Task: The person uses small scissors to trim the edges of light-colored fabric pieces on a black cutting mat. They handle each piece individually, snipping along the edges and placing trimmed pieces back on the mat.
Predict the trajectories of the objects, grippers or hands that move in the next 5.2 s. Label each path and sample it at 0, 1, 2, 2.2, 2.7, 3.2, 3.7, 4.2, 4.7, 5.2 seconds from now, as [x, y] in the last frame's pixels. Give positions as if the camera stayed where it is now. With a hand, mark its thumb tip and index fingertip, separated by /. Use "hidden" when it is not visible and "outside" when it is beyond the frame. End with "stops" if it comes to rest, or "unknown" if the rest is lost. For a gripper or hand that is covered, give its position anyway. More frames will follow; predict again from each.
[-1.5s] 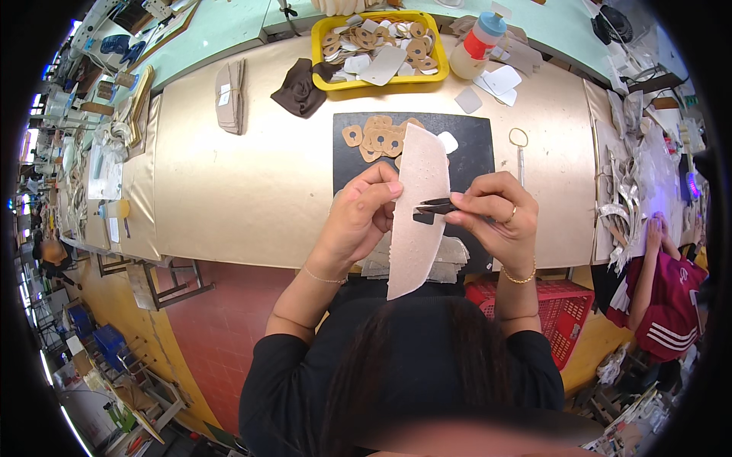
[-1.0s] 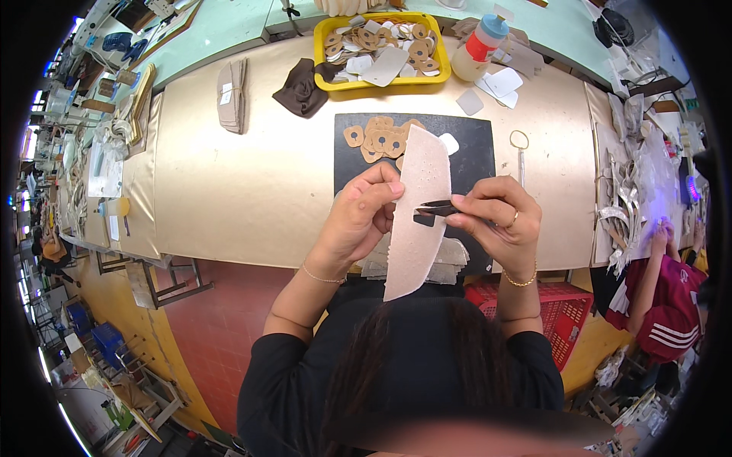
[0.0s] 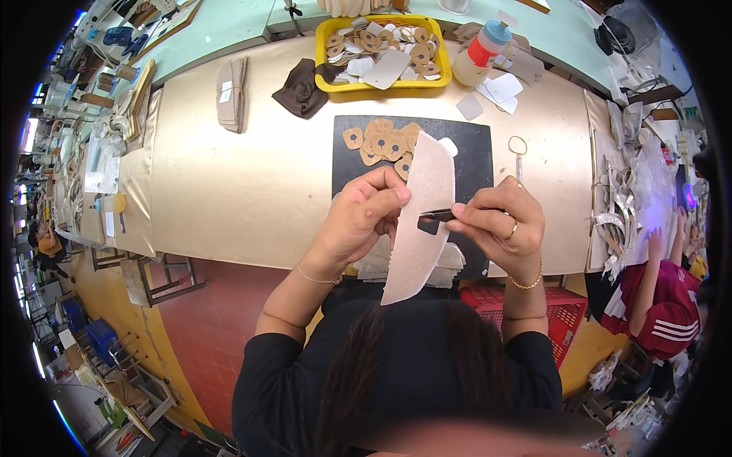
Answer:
small black and purple thread snips: [454, 214] [462, 204] [476, 197] [471, 196] [473, 197] [473, 194] [472, 197] [520, 174] [537, 180] [522, 186]
beige and silver fabric piece with cutout: [424, 215] [408, 161] [405, 176] [408, 186] [409, 189] [413, 191] [420, 197] [411, 193] [416, 203] [419, 256]
left hand: [403, 186]/[398, 195] [390, 178]/[391, 170] [388, 191]/[400, 157] [393, 206]/[410, 165] [390, 210]/[413, 164] [396, 209]/[417, 168] [395, 210]/[418, 168] [383, 191]/[380, 181] [401, 225]/[398, 216] [400, 218]/[396, 208]
right hand: [448, 228]/[459, 211] [441, 211]/[455, 187] [455, 202]/[473, 184] [449, 204]/[468, 184] [457, 201]/[470, 189] [458, 201]/[474, 184] [461, 206]/[474, 188] [493, 191]/[500, 155] [525, 171]/[506, 170] [524, 183]/[495, 177]

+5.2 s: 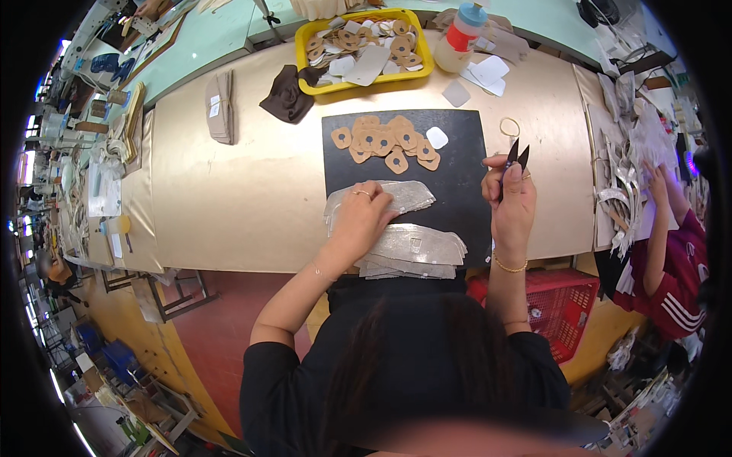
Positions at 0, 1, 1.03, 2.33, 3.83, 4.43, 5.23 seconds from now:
small black and purple thread snips: [514, 168] [428, 196] [428, 195] [424, 198] [435, 188] [437, 188] [441, 187]
beige and silver fabric piece with cutout: [387, 198] [391, 176] [393, 176] [404, 167] [390, 155] stops
left hand: [396, 212]/[391, 203] [362, 163]/[372, 167] [364, 163]/[374, 167] [380, 164]/[384, 159] [385, 174]/[382, 153] [386, 176]/[385, 156] [388, 179]/[387, 157]
right hand: [515, 164]/[486, 161] [417, 207]/[430, 182] [416, 209]/[429, 184] [410, 207]/[429, 194] [421, 193]/[435, 181] [423, 195]/[437, 183] [425, 193]/[442, 186]

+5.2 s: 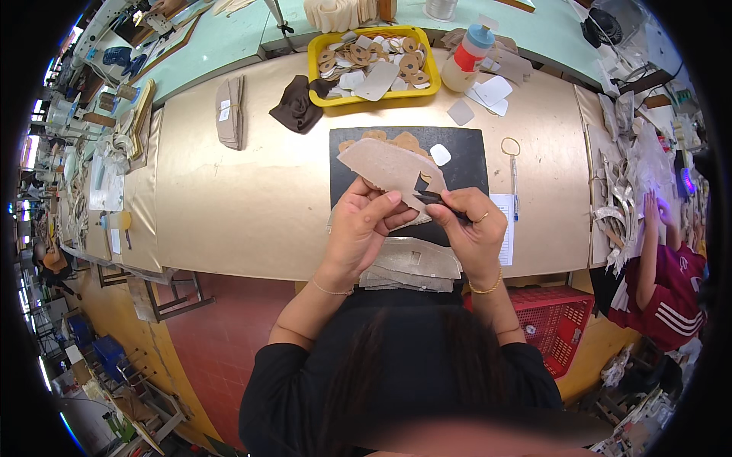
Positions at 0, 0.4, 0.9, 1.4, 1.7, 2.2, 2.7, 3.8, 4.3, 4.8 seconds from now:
small black and purple thread snips: [444, 202] [446, 200] [468, 199] [444, 204] [444, 203] [441, 206] [445, 205] [444, 205] [450, 203] [450, 205]
beige and silver fabric piece with cutout: [396, 174] [398, 174] [403, 178] [407, 192] [409, 190] [409, 197] [407, 202] [415, 200] [414, 194] [410, 184]
left hand: [394, 192]/[394, 172] [394, 193]/[395, 172] [392, 195]/[394, 179] [385, 187]/[383, 190] [385, 188]/[384, 189] [390, 190]/[399, 186] [393, 191]/[403, 186] [403, 191]/[411, 185] [399, 188]/[404, 181] [388, 183]/[390, 178]
right hand: [428, 208]/[444, 201] [431, 208]/[447, 201] [446, 204]/[460, 194] [431, 219]/[448, 195] [432, 218]/[448, 196] [435, 218]/[452, 204] [437, 218]/[455, 206] [440, 219]/[453, 202] [444, 214]/[461, 201] [440, 219]/[457, 203]

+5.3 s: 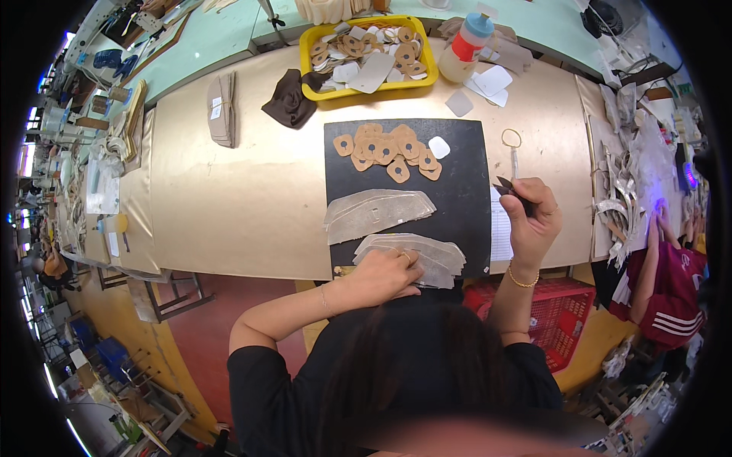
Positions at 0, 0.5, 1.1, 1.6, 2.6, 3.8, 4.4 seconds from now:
small black and purple thread snips: [517, 197] [501, 199] [477, 200] [430, 203] [424, 208] [426, 212] [430, 215]
beige and silver fabric piece with cutout: [377, 211] [377, 211] [372, 184] [353, 179] [390, 211] [402, 207] [409, 209]
left hand: [417, 291]/[411, 274] [389, 228]/[385, 206] [366, 194]/[363, 199] [336, 176]/[342, 179] [375, 192]/[372, 203] [388, 197]/[392, 193] [394, 201]/[396, 196]
right hand: [498, 196]/[511, 185] [480, 199]/[493, 186] [453, 206]/[464, 187] [413, 216]/[421, 193] [418, 223]/[429, 203] [424, 224]/[433, 210] [427, 226]/[439, 215]

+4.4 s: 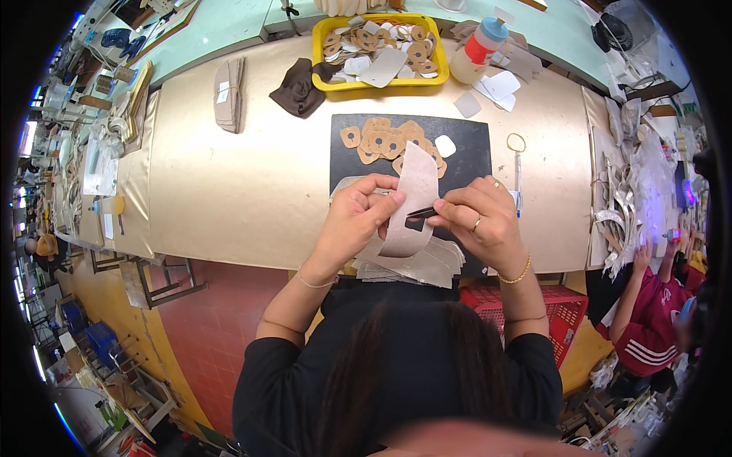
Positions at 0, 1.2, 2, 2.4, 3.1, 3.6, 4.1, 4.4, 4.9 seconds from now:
small black and purple thread snips: [436, 211] [531, 279] [539, 300] [588, 224] [581, 231] [563, 222] [464, 202] [432, 206] [433, 214]
beige and silver fabric piece with cutout: [415, 203] [412, 231] [410, 231] [411, 229] [405, 276] stops
beige and silver fabric piece with cutout: [394, 196] [394, 196] [394, 196] [394, 196] [394, 196] [394, 196] [376, 169] [404, 180] [408, 185]
left hand: [400, 195]/[402, 190] [404, 230]/[400, 212] [407, 272]/[407, 257] [402, 238]/[397, 231] [410, 261]/[409, 249] [396, 216]/[394, 200] [355, 162]/[360, 167] [382, 174]/[387, 176] [388, 174]/[394, 175]
right hand: [432, 222]/[445, 211] [533, 326]/[506, 334] [551, 353]/[522, 384] [584, 257]/[578, 254] [593, 234]/[592, 229] [568, 218]/[559, 210] [445, 204]/[456, 183] [426, 218]/[437, 197] [427, 224]/[437, 206]

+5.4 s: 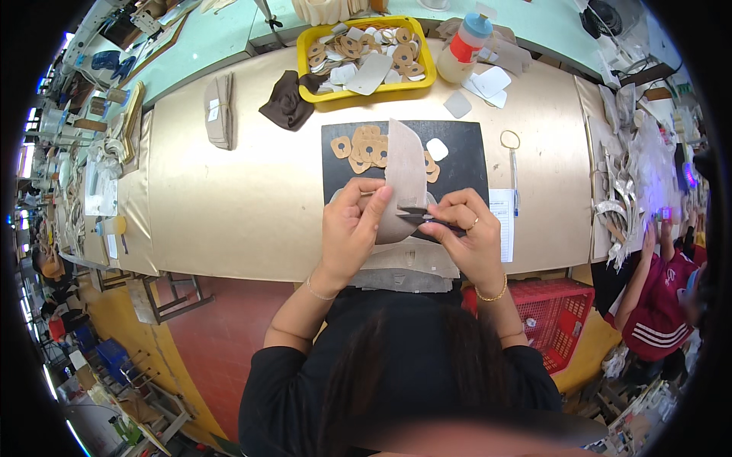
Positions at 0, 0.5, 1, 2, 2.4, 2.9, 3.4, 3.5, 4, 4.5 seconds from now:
small black and purple thread snips: [429, 218] [439, 210] [435, 212] [438, 216] [437, 211] [437, 214] [475, 222] [494, 215] [492, 213] [470, 209]
beige and silver fabric piece with cutout: [405, 189] [405, 194] [408, 200] [411, 201] [411, 197] [414, 200] [415, 188] [419, 238] [401, 257] [401, 257]
left hand: [385, 191]/[387, 190] [384, 188]/[385, 191] [384, 190]/[382, 198] [386, 198]/[386, 201] [387, 198]/[385, 201] [390, 201]/[388, 206] [402, 224]/[395, 225] [413, 259]/[405, 252] [394, 219]/[390, 205] [390, 214]/[388, 209]
right hand: [424, 228]/[432, 212] [432, 223]/[445, 207] [431, 225]/[443, 212] [434, 228]/[446, 216] [435, 223]/[447, 213] [434, 223]/[445, 214] [461, 238]/[474, 220] [476, 232]/[491, 214] [475, 229]/[492, 209] [457, 227]/[469, 209]

